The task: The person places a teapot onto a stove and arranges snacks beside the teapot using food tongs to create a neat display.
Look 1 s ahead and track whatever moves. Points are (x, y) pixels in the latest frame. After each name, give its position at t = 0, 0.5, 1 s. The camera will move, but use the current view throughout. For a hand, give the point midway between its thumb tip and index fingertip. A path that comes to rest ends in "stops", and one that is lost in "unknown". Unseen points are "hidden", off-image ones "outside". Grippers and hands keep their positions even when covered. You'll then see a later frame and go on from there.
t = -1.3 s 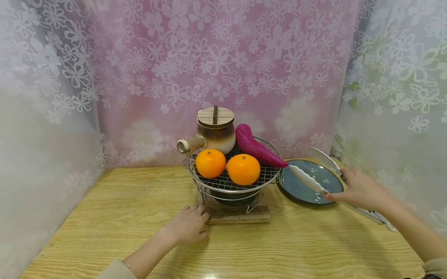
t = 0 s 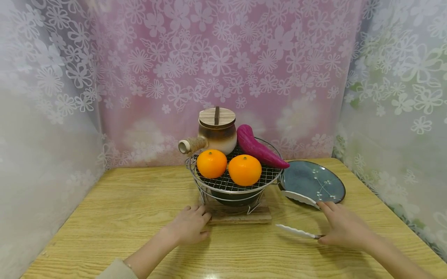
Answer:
metal food tongs with white tips: (314, 236) (308, 242) (307, 243)
right hand: (320, 221) (313, 226) (311, 229)

